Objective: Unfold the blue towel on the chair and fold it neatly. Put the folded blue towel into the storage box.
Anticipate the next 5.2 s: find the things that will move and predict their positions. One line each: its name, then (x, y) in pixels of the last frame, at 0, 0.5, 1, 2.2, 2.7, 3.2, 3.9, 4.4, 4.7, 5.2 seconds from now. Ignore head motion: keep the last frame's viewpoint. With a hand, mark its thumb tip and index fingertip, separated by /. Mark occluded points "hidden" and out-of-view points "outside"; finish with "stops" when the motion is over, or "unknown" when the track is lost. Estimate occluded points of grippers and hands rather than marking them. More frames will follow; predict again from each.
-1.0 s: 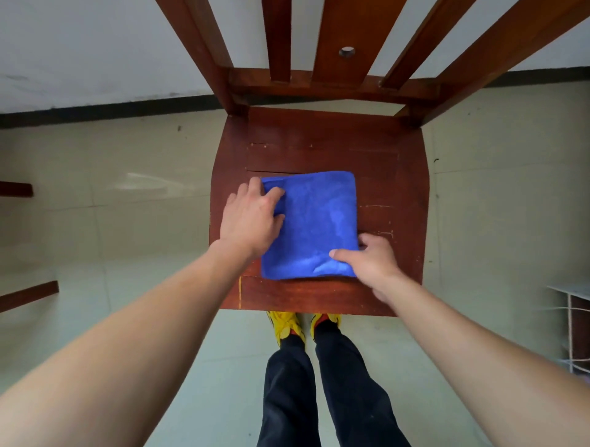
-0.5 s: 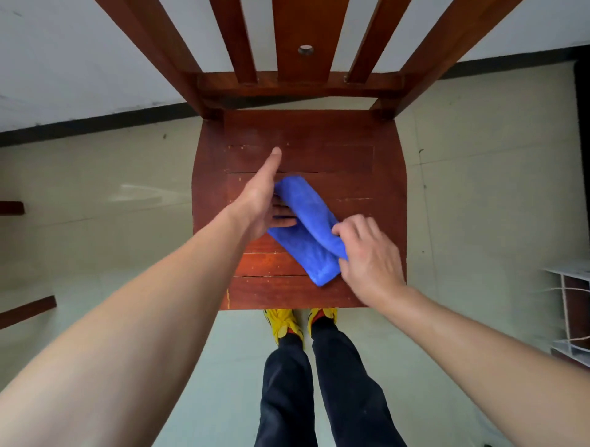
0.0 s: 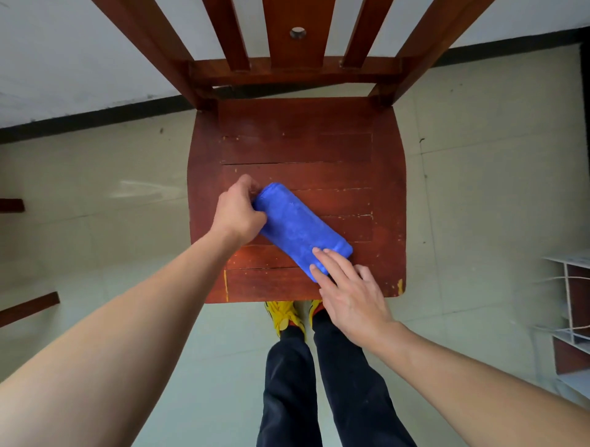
blue towel: (301, 230) (304, 245) (381, 350) hidden hidden outside outside outside outside outside
left hand: (254, 214)/(259, 193) (272, 223)/(289, 202) (328, 333)/(379, 288) unknown
right hand: (327, 289)/(318, 269) (316, 263)/(328, 238) (414, 377)/(411, 337) outside unknown

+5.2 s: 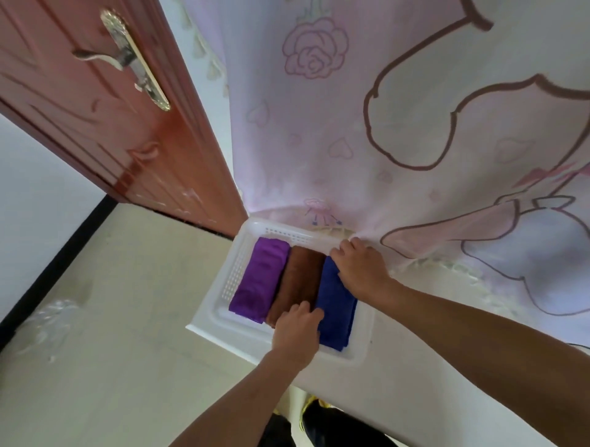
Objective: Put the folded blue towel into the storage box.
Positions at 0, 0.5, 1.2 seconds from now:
blue towel: (336, 303) (334, 304) (322, 331)
left hand: (320, 322)/(321, 310) (298, 317)/(302, 311) (206, 319)/(224, 292)
right hand: (349, 278)/(343, 264) (337, 297)/(333, 283) (285, 377)/(289, 359)

